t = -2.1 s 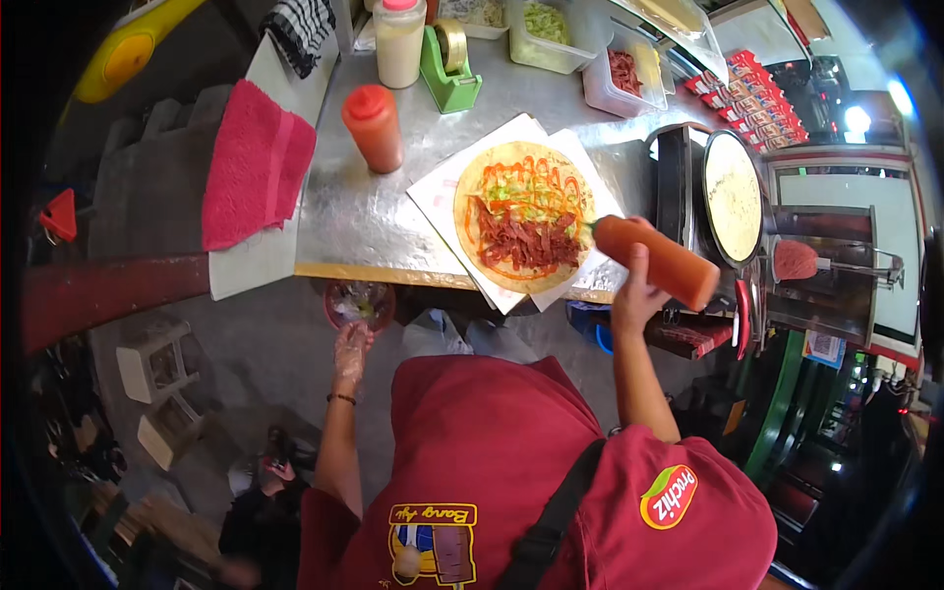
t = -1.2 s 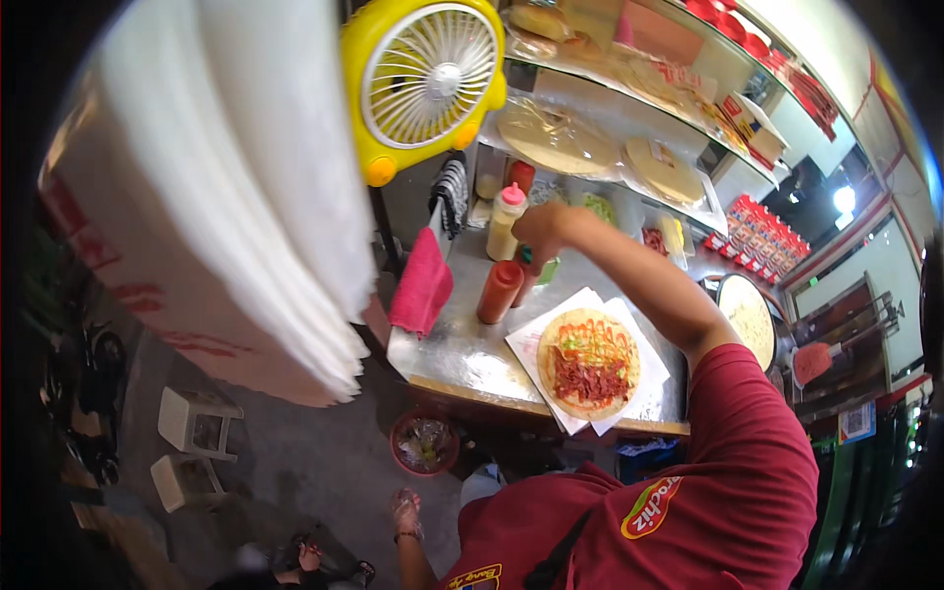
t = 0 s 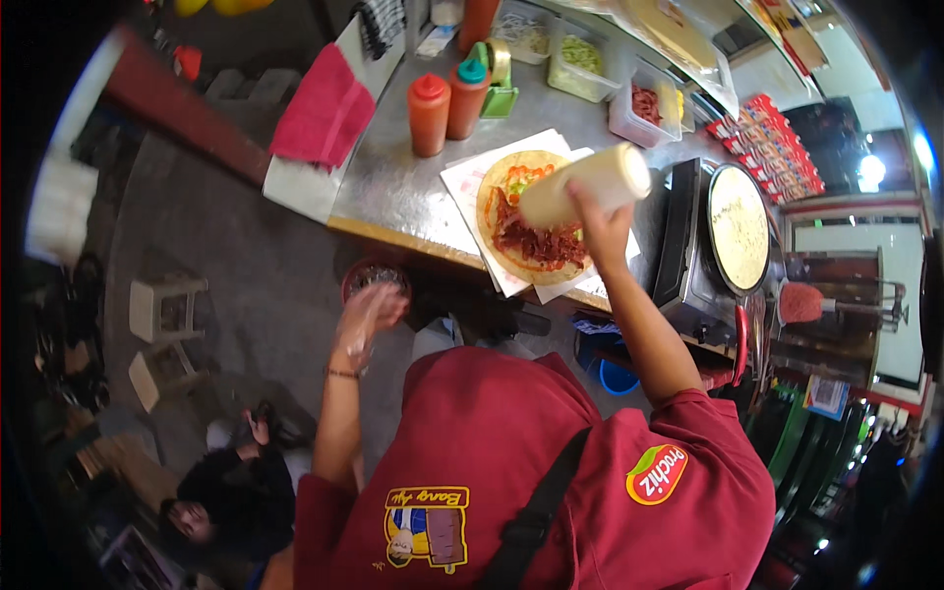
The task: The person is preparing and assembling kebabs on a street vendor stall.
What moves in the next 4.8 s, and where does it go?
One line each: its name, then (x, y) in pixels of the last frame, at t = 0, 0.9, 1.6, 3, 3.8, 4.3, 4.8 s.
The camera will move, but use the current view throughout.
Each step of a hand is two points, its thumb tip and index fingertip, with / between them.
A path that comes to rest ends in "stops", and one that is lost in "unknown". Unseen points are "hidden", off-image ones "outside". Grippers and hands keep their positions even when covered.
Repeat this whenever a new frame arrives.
mayonnaise bottle with pink cap: (583, 189) (694, 224) (674, 206) (462, 188) (414, 159) stops
left hand: (386, 287)/(395, 290) (449, 209)/(459, 212) (377, 365)/(385, 373) (375, 342)/(375, 339) (384, 373)/(380, 375) (411, 313)/(408, 313) (485, 362)/(483, 374)
right hand: (575, 183)/(592, 168) (686, 208)/(702, 195) (663, 198)/(677, 188) (494, 191)/(480, 160) unknown

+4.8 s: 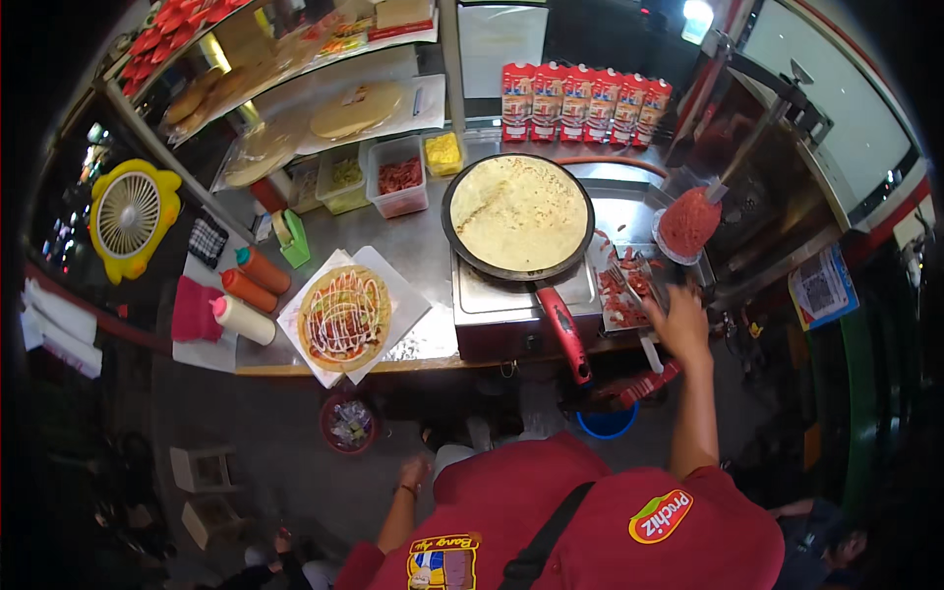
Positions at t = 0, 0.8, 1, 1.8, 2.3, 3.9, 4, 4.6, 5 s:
filled kebab tortilla: (344, 317) (344, 317) (344, 317) (344, 317) (344, 317) (344, 317) (342, 321) (337, 319) (328, 302)
plain tortilla: (519, 212) (519, 212) (510, 177) (506, 214) (512, 184) (505, 219) stops
metal tongs: (627, 280) (559, 190) (547, 154) (547, 177) (571, 163) (425, 297) (423, 312) (385, 376) (385, 301)
left hand: (427, 456)/(430, 467) (437, 499)/(432, 490) (428, 488)/(430, 489) (430, 443)/(429, 440) (428, 241)/(419, 231) (315, 318)/(322, 322) (313, 330)/(321, 329) (320, 355)/(328, 341) (321, 321)/(316, 323)
right hand: (652, 305)/(670, 289) (579, 198)/(594, 216) (572, 175)/(579, 169) (573, 195)/(588, 195) (605, 192)/(608, 209) (436, 320)/(449, 301) (436, 331)/(447, 312) (404, 391)/(394, 366) (396, 304)/(404, 288)

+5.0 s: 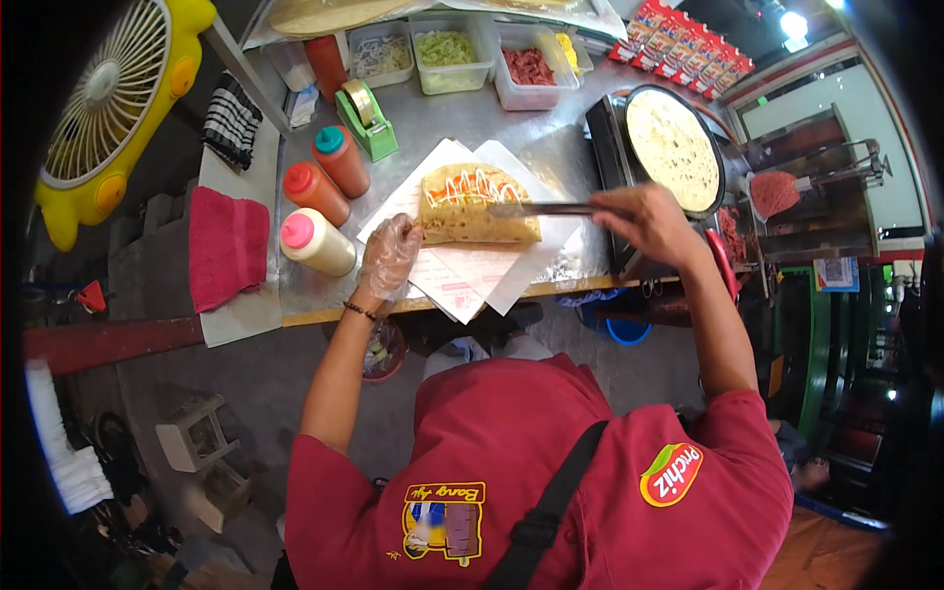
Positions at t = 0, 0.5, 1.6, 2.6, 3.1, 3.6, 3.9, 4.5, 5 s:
metal tongs: (553, 209) (531, 170) (699, 155) (712, 179) (740, 180) (705, 119) (723, 175) (741, 220) (742, 241)
left hand: (420, 229)/(410, 232) (483, 232)/(473, 195) (544, 327)/(531, 312) (511, 352)/(510, 350) (496, 417)/(490, 419) (576, 330)/(568, 331) (680, 184)/(659, 140) (670, 269)/(644, 254) (675, 271)/(657, 272)
right hand: (601, 221)/(600, 202) (569, 192)/(577, 183) (704, 176)/(705, 166) (729, 200)/(719, 198) (758, 201)/(750, 207) (713, 136)/(709, 128) (737, 199)/(735, 181) (750, 238)/(747, 231) (708, 264)/(697, 228)

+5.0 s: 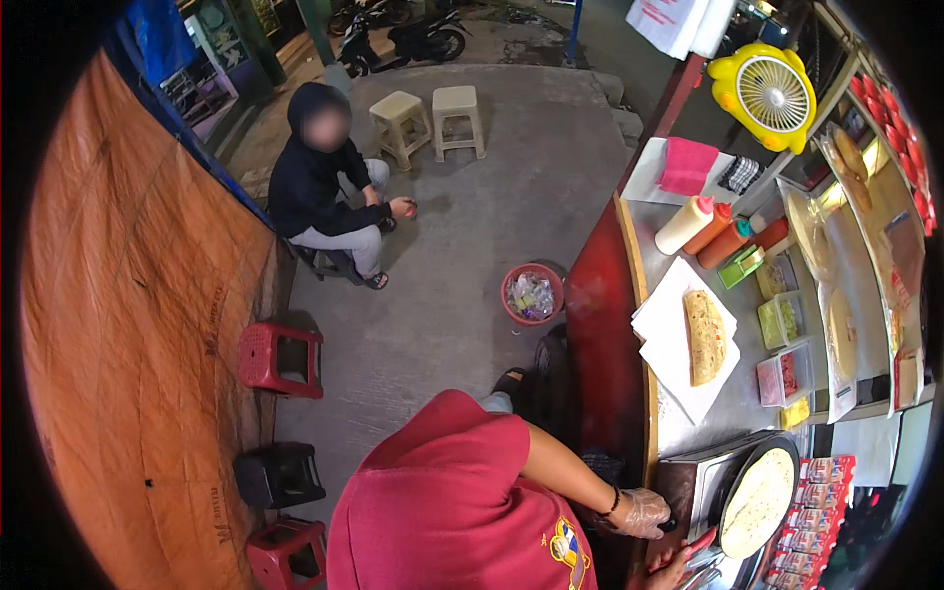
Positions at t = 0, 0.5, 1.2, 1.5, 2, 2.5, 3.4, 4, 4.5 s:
filled kebab tortilla: (704, 336) (704, 336) (704, 336) (704, 336) (708, 334) (708, 350) (678, 344) (675, 350) (675, 341)
plain tortilla: (757, 503) (797, 521) (763, 503) stops
metal tongs: (704, 569) (704, 569) (704, 569) (704, 569) (704, 569) (704, 569) (704, 569) (704, 569) (745, 566)
black pan with red handle: (755, 500) (795, 514) (756, 501) stops
left hand: (657, 533)/(649, 519) (661, 530)/(648, 518) (677, 407)/(671, 403) (677, 303)/(680, 286) (677, 307)/(678, 305) (681, 360)/(709, 351) (654, 336)/(684, 346) (646, 333)/(679, 336) (649, 332)/(674, 320)
right hand: (693, 538)/(715, 524) (716, 589)/(711, 578) (680, 557)/(673, 549) (748, 518)/(761, 520) (729, 372)/(730, 379) (727, 348)/(729, 355) (706, 342)/(707, 343) outside (714, 588)/(706, 589)

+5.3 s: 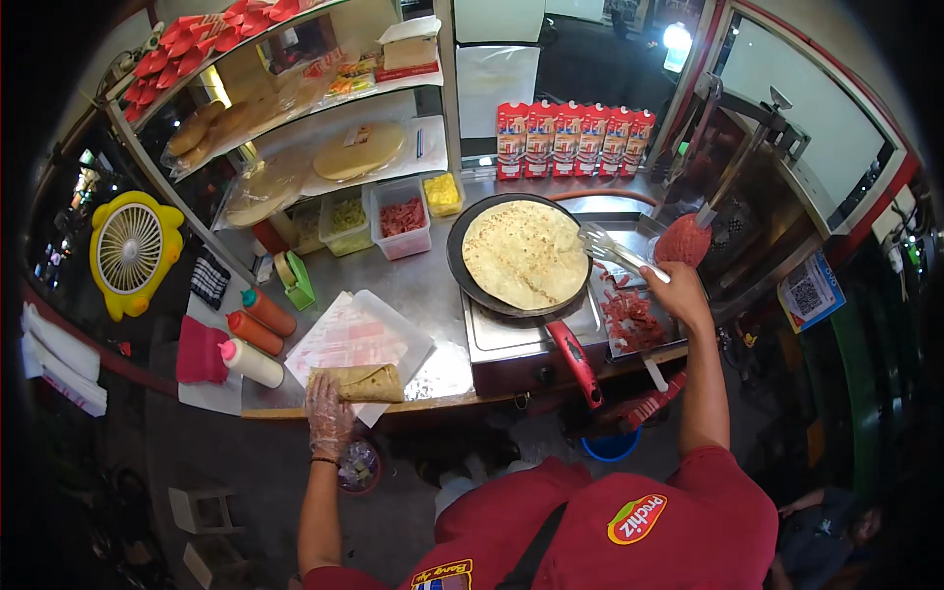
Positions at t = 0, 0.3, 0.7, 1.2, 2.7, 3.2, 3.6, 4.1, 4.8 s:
metal tongs: (624, 255) (609, 239) (555, 218) (574, 282) hidden hidden hidden hidden hidden
left hand: (343, 403)/(334, 379) (346, 406)/(337, 381) (346, 402)/(336, 375) (344, 405)/(333, 378) (350, 403)/(357, 381) (354, 411)/(351, 391) (346, 393)/(345, 386) (360, 353)/(365, 353) (386, 363)/(375, 344)
right hand: (643, 268)/(653, 279) (638, 260)/(648, 269) (579, 232)/(590, 233) (601, 307)/(609, 290) (360, 420)/(363, 415) (356, 404)/(358, 393) (379, 378)/(378, 372) (375, 380)/(369, 356) (392, 370)/(383, 348)

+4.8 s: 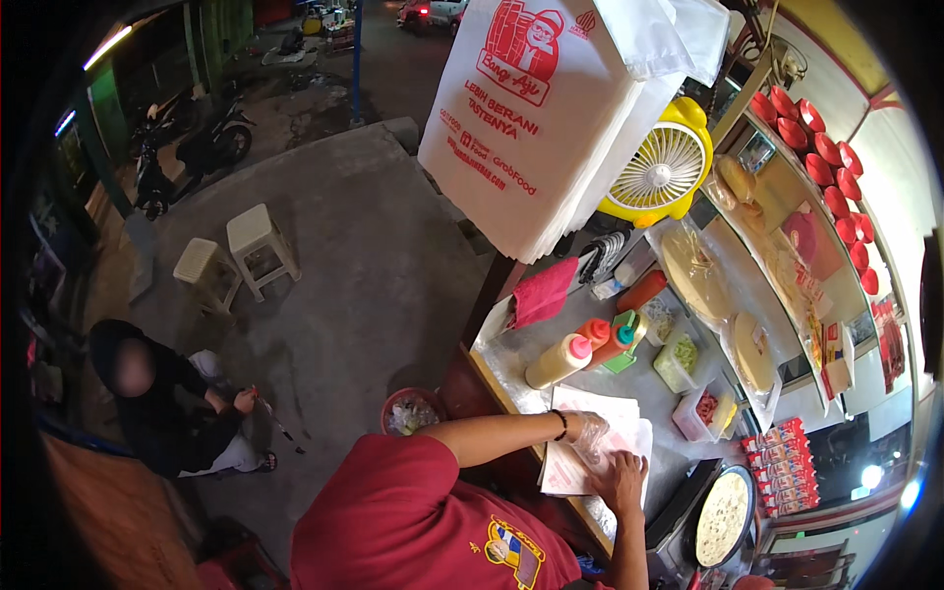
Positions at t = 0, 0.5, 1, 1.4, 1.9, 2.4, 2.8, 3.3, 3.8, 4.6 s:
plain tortilla: (721, 518) (721, 518) (721, 518) (721, 518) (721, 518) (721, 518) (721, 518) (721, 518) (754, 497) (728, 508)
metal tongs: hidden hidden hidden outside outside (731, 581) (735, 572) (740, 561) (761, 522) outside
white wrapping paper sheet: (602, 454) (581, 439) (579, 445) (590, 456) (603, 436) (602, 448) (628, 458) (628, 448) stops
left hand: (594, 466)/(594, 438) (559, 413)/(555, 409) (559, 414)/(550, 410) (567, 431)/(576, 427) (597, 403)/(593, 399) (620, 468)/(629, 443) (604, 450)/(609, 431) (522, 552)/(514, 549) (460, 533)/(455, 531) (540, 488)/(533, 482)
right hand: (594, 477)/(608, 459) (597, 446)/(599, 435) (589, 447)/(590, 439) (586, 451)/(590, 434) (605, 429)/(609, 424) (623, 425)/(646, 419) (707, 575)/(717, 579) (736, 577)/(725, 583) (750, 547)/(757, 541) (723, 583)/(734, 582)

